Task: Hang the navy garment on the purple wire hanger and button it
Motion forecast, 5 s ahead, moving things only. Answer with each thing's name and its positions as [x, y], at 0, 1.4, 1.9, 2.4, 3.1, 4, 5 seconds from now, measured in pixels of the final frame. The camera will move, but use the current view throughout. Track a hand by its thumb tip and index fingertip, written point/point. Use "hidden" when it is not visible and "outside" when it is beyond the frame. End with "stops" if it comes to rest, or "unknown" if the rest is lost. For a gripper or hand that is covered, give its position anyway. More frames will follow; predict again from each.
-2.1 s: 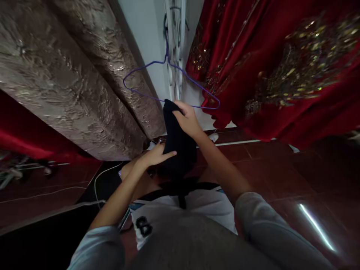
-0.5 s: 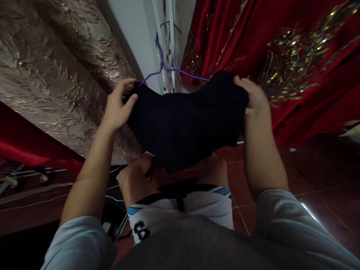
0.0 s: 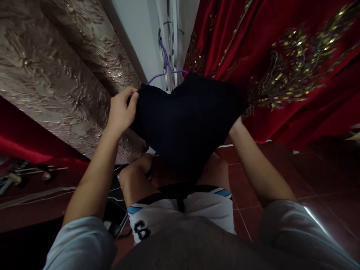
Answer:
navy garment: [183, 126] [173, 122] [172, 127] [174, 125] [173, 126] [178, 121] [185, 122]
purple wire hanger: [169, 76] [192, 72] [175, 73] [175, 71] [177, 82] stops
right hand: [220, 95]/[205, 99] [205, 104]/[218, 82] [211, 109]/[209, 70] [215, 108]/[209, 83] [179, 145]/[180, 155] [190, 91]/[187, 104] [187, 133]/[185, 138]

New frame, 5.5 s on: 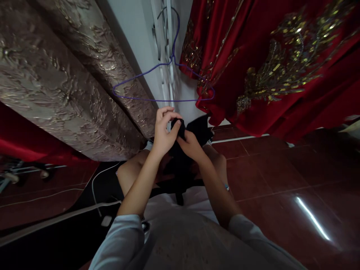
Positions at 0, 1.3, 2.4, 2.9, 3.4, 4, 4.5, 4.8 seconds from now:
navy garment: [186, 146] [175, 133] [181, 119] [193, 103] [152, 154] [176, 116] [177, 119] [179, 118]
purple wire hanger: [168, 78] [187, 76] [172, 71] [184, 31] [137, 132] [162, 61] [164, 74] [164, 74]
left hand: [182, 121]/[179, 118] [127, 116]/[134, 114] [145, 81]/[141, 82] [140, 55]/[148, 51] [133, 132]/[142, 133] [161, 129]/[165, 112] [175, 141]/[172, 140] [177, 148]/[166, 140]
right hand: [175, 138]/[175, 137] [198, 104]/[207, 111] unknown

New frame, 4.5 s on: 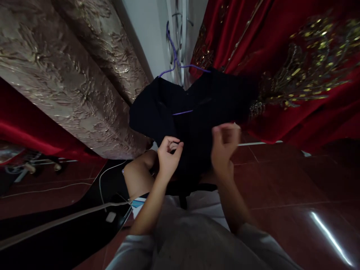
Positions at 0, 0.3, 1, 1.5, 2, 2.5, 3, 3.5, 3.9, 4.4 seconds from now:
navy garment: [186, 121] [188, 120] [180, 117] [182, 117] [184, 116] [179, 116] [185, 118] [187, 127] [176, 154] [177, 144]
left hand: [183, 143]/[179, 142] [185, 150]/[174, 142] [186, 153]/[187, 151] [187, 153]/[186, 155] [187, 153]/[184, 158] [196, 147]/[195, 150] [175, 90]/[170, 94] unknown
right hand: [215, 128]/[217, 130] [190, 147]/[190, 159] [179, 125]/[180, 137] [185, 148]/[186, 156] [186, 150]/[189, 159] [192, 77]/[186, 94] [186, 109]/[190, 120] [185, 137]/[186, 144] [177, 140]/[173, 139] [185, 107]/[184, 109]

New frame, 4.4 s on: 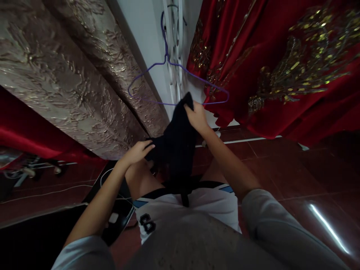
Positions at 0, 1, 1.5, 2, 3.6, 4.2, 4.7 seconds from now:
navy garment: [178, 143] [196, 118] [186, 121] [195, 104] [186, 120] [180, 118] [185, 113]
purple wire hanger: [172, 79] [174, 69] [171, 70] [155, 60] [182, 69] [183, 74] [183, 74]
left hand: [156, 146]/[153, 150] [145, 84]/[146, 83] [150, 79]/[149, 77] [145, 72]/[142, 81] [156, 122]/[144, 114] [159, 138]/[144, 131] [185, 153]/[186, 153]
right hand: [184, 104]/[183, 106] [249, 79]/[247, 88] unknown

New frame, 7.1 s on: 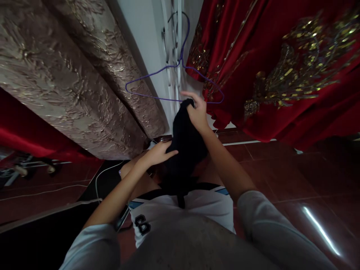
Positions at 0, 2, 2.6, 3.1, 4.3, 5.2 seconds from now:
navy garment: [184, 141] [193, 113] [180, 131] [162, 152] [184, 119] [179, 114]
purple wire hanger: [178, 80] [190, 54] [156, 90] [148, 128] [178, 77] [178, 77]
right hand: [185, 106]/[180, 105] [244, 91]/[238, 98] [191, 155]/[187, 143] [193, 124]/[191, 125] [184, 151]/[181, 157] [183, 101]/[182, 116]

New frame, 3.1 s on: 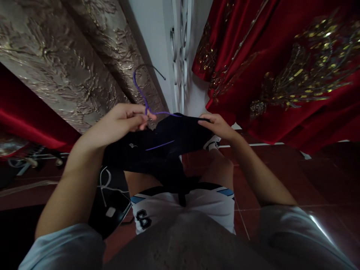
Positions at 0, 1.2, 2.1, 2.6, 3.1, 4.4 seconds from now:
navy garment: [166, 149] [189, 117] [184, 112] [185, 117] [193, 112] [181, 139]
purple wire hanger: [154, 124] [186, 74] stops
left hand: [148, 115]/[149, 116] [182, 147]/[177, 142] [192, 147]/[190, 149] [189, 91]/[184, 90] unknown
right hand: [198, 122]/[196, 124] [187, 148]/[185, 154] [189, 99]/[187, 113] [188, 86]/[188, 101] [174, 128]/[176, 135] [181, 103]/[177, 102]

